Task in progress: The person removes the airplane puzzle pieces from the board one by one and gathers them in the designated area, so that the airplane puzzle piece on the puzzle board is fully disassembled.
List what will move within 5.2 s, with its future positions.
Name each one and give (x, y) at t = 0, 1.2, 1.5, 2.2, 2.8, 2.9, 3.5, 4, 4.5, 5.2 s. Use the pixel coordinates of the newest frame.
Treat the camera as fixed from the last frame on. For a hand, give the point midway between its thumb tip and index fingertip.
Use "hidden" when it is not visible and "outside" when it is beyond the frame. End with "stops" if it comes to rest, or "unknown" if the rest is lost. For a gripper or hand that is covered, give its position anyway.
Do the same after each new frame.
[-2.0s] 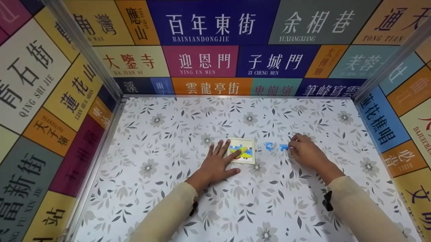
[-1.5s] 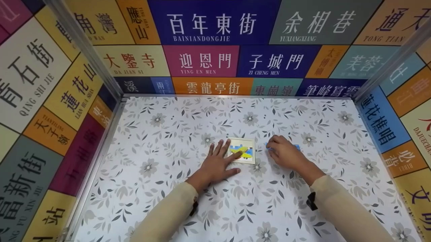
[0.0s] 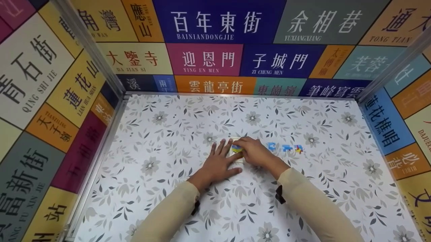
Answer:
blue puzzle piece with yellow-green stripe: (236, 148) (236, 148) (236, 147) (236, 147) (239, 146) (241, 145) (253, 146) (255, 148) (257, 148) (271, 154)
right hand: (241, 143) (240, 143) (239, 142) (239, 142) (244, 141) (245, 141) (255, 145) (257, 146) (257, 146) (273, 154)

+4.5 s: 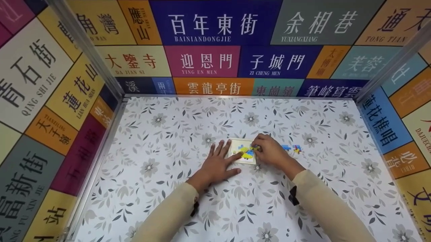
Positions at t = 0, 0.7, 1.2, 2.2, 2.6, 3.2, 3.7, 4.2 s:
blue puzzle piece with yellow-green stripe: (255, 149) (270, 155) (272, 157) (272, 156) (269, 156) hidden hidden hidden
right hand: (256, 146) (272, 154) (276, 159) (275, 158) (266, 154) (252, 150) (245, 148) (243, 148)

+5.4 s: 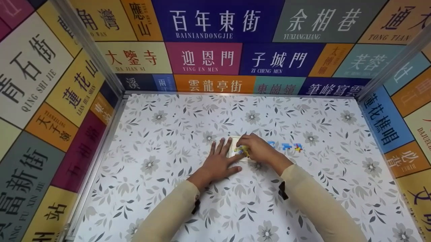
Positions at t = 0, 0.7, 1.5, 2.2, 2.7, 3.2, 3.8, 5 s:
mostly yellow puzzle piece: (243, 149) (243, 148) (243, 148) (250, 146) (266, 149) (278, 153) (286, 159) (286, 159)
right hand: (247, 144) (247, 145) (245, 146) (251, 140) (268, 145) (279, 148) (288, 155) (287, 157)

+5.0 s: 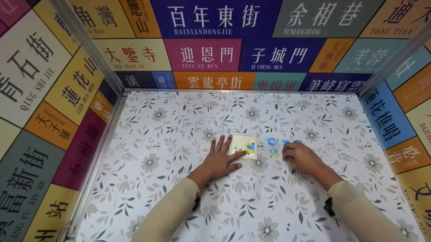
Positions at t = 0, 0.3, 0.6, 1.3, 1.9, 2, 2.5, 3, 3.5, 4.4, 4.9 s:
blue puzzle piece with yellow corner: (251, 147) (251, 147) (251, 147) (251, 147) (251, 147) (251, 147) (251, 147) (251, 147) (251, 147) (252, 145) (266, 147)
right hand: (288, 154) (288, 154) (282, 150) (259, 145) (253, 145) (253, 145) (253, 144) (253, 144) (253, 144) (255, 142) (268, 145)

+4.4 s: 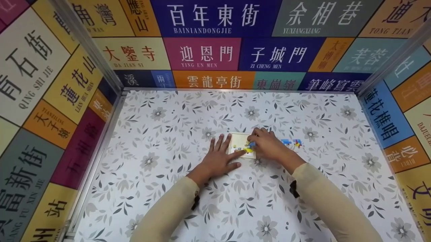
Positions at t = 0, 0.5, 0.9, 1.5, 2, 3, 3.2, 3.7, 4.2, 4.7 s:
blue puzzle piece with yellow corner: (251, 145) (265, 146) (277, 149) (293, 153) (299, 155) stops
right hand: (254, 142) (267, 144) (279, 146) (294, 151) (302, 155) (303, 155) (302, 155) (291, 151) (265, 148) (249, 147)

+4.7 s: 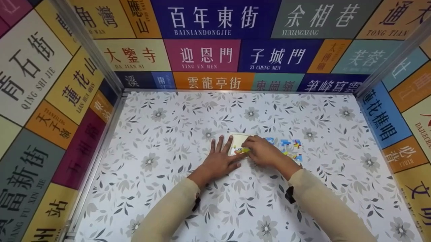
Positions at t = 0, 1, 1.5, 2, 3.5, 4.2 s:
white and yellow puzzle piece: (236, 151) (237, 150) (237, 149) (237, 149) (250, 144) (271, 156)
right hand: (249, 147) (244, 146) (241, 145) (240, 146) (251, 140) (275, 152)

